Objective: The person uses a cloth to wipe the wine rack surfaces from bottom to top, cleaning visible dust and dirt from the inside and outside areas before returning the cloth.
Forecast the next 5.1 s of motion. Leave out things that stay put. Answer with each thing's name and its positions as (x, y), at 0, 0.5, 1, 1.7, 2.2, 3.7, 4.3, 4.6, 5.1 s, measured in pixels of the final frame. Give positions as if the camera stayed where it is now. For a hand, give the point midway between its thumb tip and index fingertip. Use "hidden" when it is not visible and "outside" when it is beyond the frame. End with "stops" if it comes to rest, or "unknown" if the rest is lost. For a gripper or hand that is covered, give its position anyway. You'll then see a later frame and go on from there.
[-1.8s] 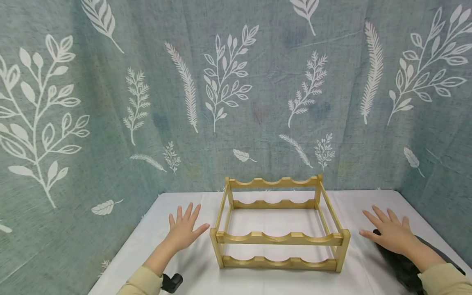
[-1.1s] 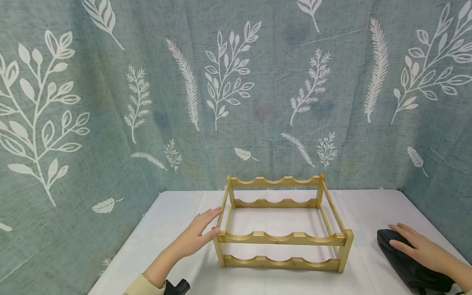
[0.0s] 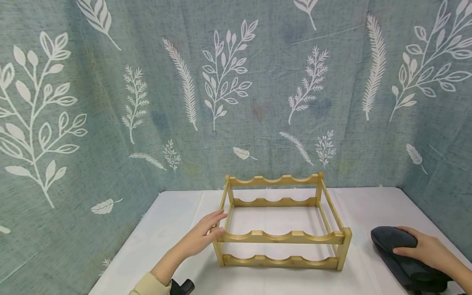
dark gray cloth: (406, 258) (400, 241) (382, 244) (284, 279) (242, 285) (292, 278) (315, 273) (333, 271) (302, 273)
wooden wine rack: (279, 221) (279, 221) (279, 221) (279, 221) (279, 221) (280, 219) (283, 214) stops
right hand: (384, 237) (378, 220) (360, 222) (270, 272) (233, 281) (279, 270) (301, 264) (323, 264) (288, 267)

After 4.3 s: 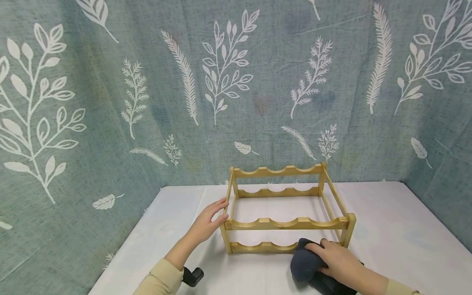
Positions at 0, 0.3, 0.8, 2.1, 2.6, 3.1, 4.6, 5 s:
dark gray cloth: (317, 269) (335, 267) (304, 269) (312, 268) (341, 270) (361, 270) (367, 273) (368, 273)
right hand: (303, 260) (325, 259) (290, 263) (303, 261) (334, 267) (346, 261) (346, 261) (343, 259)

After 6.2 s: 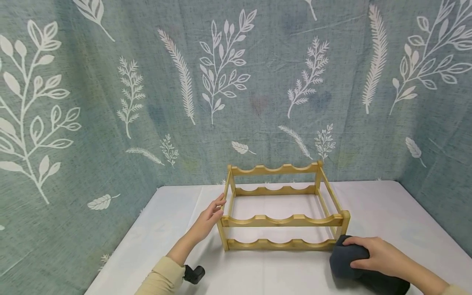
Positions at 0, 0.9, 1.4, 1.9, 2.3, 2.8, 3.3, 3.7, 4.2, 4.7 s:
dark gray cloth: (363, 265) (326, 237) (263, 234) (245, 233) (281, 232) (320, 235) (327, 249) (266, 255) (287, 255) (343, 255)
right hand: (336, 254) (303, 233) (243, 235) (224, 235) (259, 234) (298, 230) (307, 233) (250, 236) (268, 236) (323, 233)

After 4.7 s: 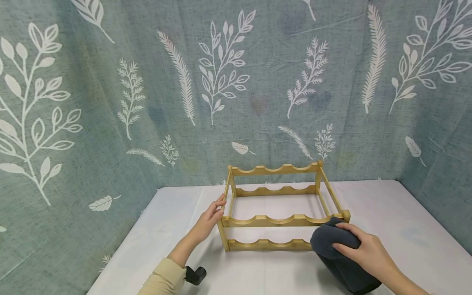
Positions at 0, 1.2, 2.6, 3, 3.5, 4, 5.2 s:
dark gray cloth: (343, 255) (234, 254) (236, 267) (239, 245) (267, 179) (266, 207) (280, 215)
wooden wine rack: (281, 207) (281, 207) (280, 207) (281, 207) (283, 211) (290, 224) (294, 227)
left hand: (217, 205) (215, 203) (216, 203) (216, 207) (217, 213) (221, 225) (222, 231)
right hand: (323, 233) (218, 239) (218, 253) (219, 226) (249, 161) (245, 192) (260, 202)

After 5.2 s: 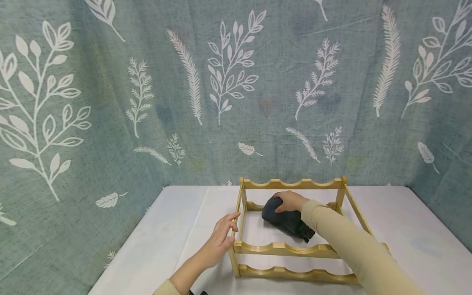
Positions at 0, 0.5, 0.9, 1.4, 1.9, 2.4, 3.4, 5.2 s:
dark gray cloth: (285, 218) (312, 219) (309, 221) (306, 225) (276, 222) (283, 221) hidden (324, 201)
right hand: (265, 204) (290, 208) unknown

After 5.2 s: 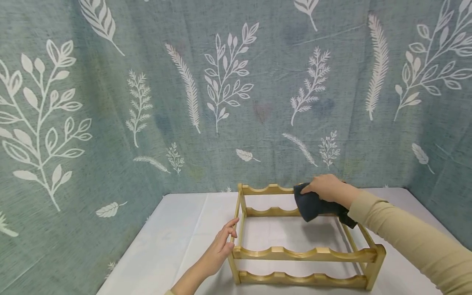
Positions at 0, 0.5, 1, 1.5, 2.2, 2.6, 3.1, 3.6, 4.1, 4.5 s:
dark gray cloth: (321, 203) (259, 200) (290, 199) (317, 189) (357, 174) (353, 184) (352, 186) (356, 201) (351, 205) (345, 207)
wooden wine rack: (299, 235) (299, 235) (299, 236) (299, 236) (299, 236) (300, 236) (297, 235) (277, 228) (271, 227) (270, 228)
left hand: (227, 238) (227, 237) (227, 238) (227, 238) (227, 238) (227, 238) (225, 230) (204, 197) (233, 210) (290, 266)
right hand: (295, 194) (245, 194) (275, 192) unknown

